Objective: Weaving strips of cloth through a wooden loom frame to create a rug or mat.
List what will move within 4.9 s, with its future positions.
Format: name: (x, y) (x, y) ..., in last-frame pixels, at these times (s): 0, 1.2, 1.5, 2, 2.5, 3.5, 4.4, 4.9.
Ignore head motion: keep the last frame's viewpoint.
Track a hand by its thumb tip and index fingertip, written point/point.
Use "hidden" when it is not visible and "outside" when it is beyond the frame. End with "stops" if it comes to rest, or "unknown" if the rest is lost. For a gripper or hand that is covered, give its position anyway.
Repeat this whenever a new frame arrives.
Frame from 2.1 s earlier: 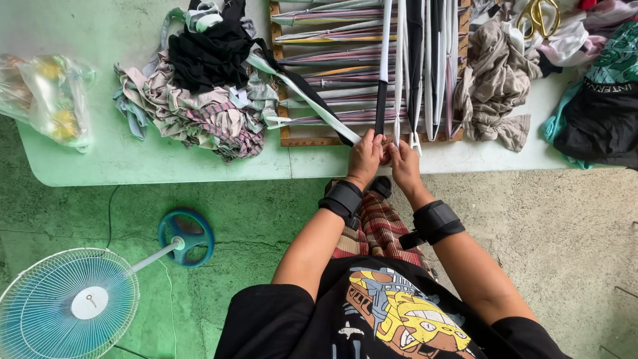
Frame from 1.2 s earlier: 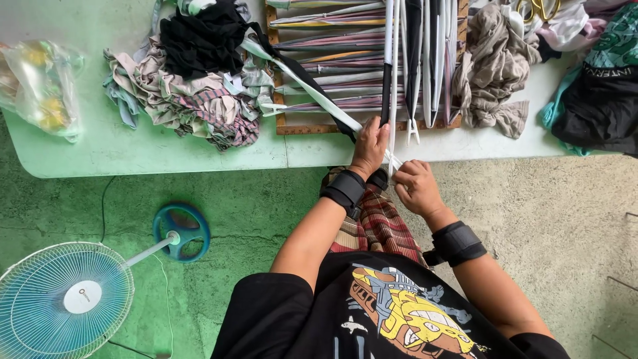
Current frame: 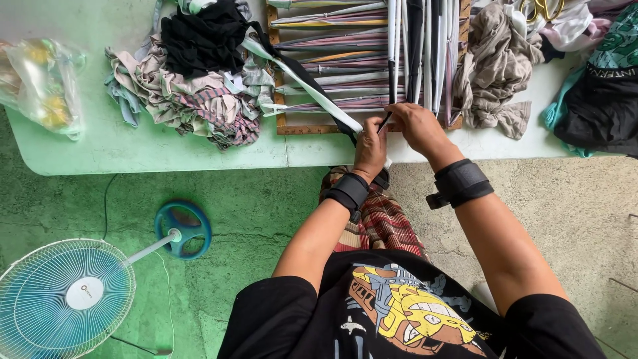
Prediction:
black fabric strip: (385, 122) (394, 124) (329, 101) (328, 98) (317, 93) (314, 89) outside outside
white fabric strip: (329, 106) (325, 105) (324, 104) (326, 104) (323, 107) (325, 101) outside outside
white clothespin: hidden hidden (413, 128) (420, 139) (398, 141) (393, 140) stops
left hand: (384, 128)/(380, 119) (387, 126)/(387, 125) (388, 117)/(387, 118) (390, 121)/(389, 120) (390, 124)/(387, 121) (260, 60)/(260, 57) outside (157, 13)/(161, 15)
right hand: (391, 118)/(387, 108) (395, 125)/(396, 121) (415, 120)/(418, 114) (411, 150)/(430, 164) (390, 154)/(411, 160) (405, 149)/(409, 135) outside outside

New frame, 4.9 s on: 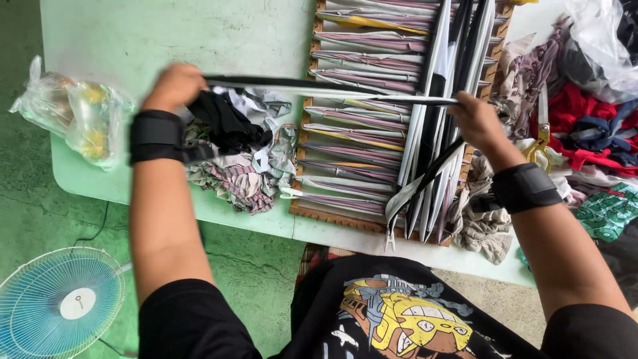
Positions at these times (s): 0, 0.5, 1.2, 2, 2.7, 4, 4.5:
black fabric strip: (319, 85) (408, 25) (407, 16) outside (326, 6) (326, 8) (331, 16)
white fabric strip: (349, 96) outside outside outside outside outside outside
right hand: (455, 105)/(454, 109) (422, 41)/(419, 51) (433, 46)/(426, 51) outside/(435, 6) outside outside outside

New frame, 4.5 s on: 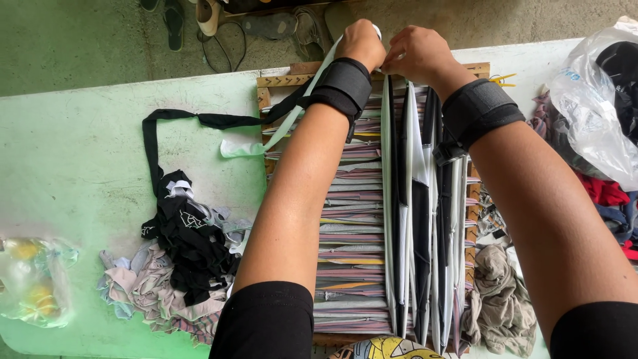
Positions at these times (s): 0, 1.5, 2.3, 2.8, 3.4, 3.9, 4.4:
black fabric strip: (281, 109) (281, 122) (232, 124) (228, 134) (290, 261) (311, 280) (324, 313)
white fabric strip: (334, 52) (336, 69) (365, 63) (355, 63) (356, 171) (368, 188) (398, 187)
left hand: (378, 50)/(374, 44) (378, 104)/(367, 104) (350, 90)/(348, 81) (337, 73)/(332, 72) (346, 292)/(336, 267) (360, 284)/(366, 279) (325, 326)/(326, 319)
right hand: (386, 73)/(389, 63) (390, 40)/(400, 40) (425, 93)/(425, 67) (439, 103)/(418, 72) (429, 113)/(417, 69) (367, 230)/(364, 240) (401, 261)/(391, 257)

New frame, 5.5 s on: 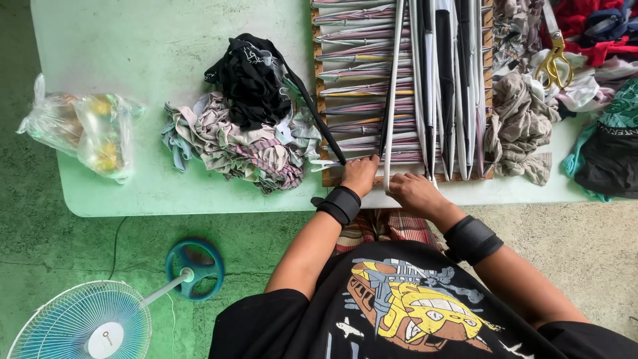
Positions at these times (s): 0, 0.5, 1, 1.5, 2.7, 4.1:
black fabric strip: (383, 140) (383, 95) (421, 85) stops
white fabric strip: (393, 100) (410, 72) (397, 61) (422, 39) stops
gold-handled scissors: (555, 55) (555, 55) (555, 55) (541, 63) (548, 53) (555, 13)
left hand: (367, 170)/(372, 160) (368, 153)/(377, 123) (387, 141)/(387, 140) (480, 120)/(497, 118) (498, 118)/(509, 95) (450, 114)/(454, 96)
right hand: (389, 194)/(390, 188) (399, 163)/(412, 165) (489, 102)/(487, 100) (527, 95)/(539, 88) (537, 79)/(542, 84) (498, 87)/(501, 85)

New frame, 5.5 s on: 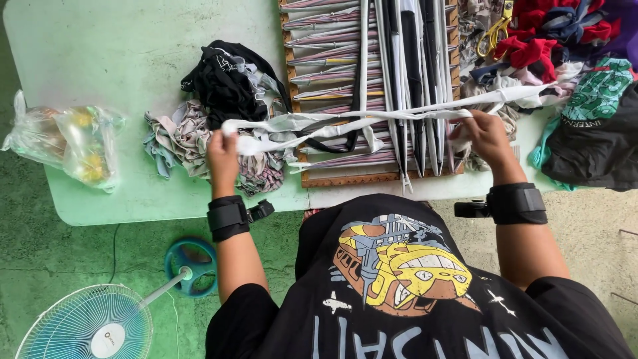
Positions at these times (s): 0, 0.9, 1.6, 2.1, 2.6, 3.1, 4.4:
long tangled white fabric strip: (349, 122) (329, 128) (344, 125) (336, 129) (348, 129) (321, 124) (293, 136)
left hand: (230, 134)/(231, 129) (185, 113)/(192, 117) (345, 140)/(350, 130) (220, 120)/(227, 130) (346, 161)/(349, 110) (214, 119)/(221, 125) (379, 139)/(379, 139)
right hand: (465, 115)/(454, 118) (464, 145)/(466, 137) (359, 140)/(360, 134) (467, 138)/(470, 137) (366, 150)/(359, 142) (463, 131)/(462, 132) (404, 169)/(404, 166)

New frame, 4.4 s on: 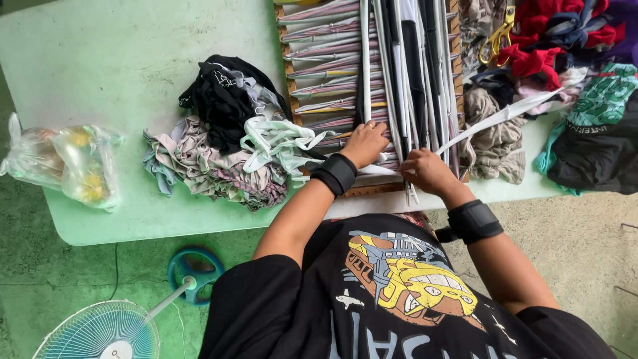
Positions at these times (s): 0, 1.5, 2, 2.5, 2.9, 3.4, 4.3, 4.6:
white fabric strip: (366, 75) (374, 46) (375, 47) (373, 54) (373, 56) (375, 53) (373, 96) (376, 75)
long tangled white fabric strip: (289, 145) (270, 140) stops
left hand: (376, 144)/(376, 144) (404, 104)/(408, 91) (404, 96)/(405, 85) (407, 96)/(407, 89) (408, 100)/(409, 99) (412, 91)/(416, 96) (372, 113)/(385, 97) (380, 125)/(399, 108)
right hand: (402, 173)/(402, 170) (407, 105)/(406, 98) (410, 103)/(420, 102) (421, 103)/(417, 103) (424, 105)/(426, 87) (437, 104)/(447, 75) (390, 189)/(373, 183) (402, 158)/(393, 148)

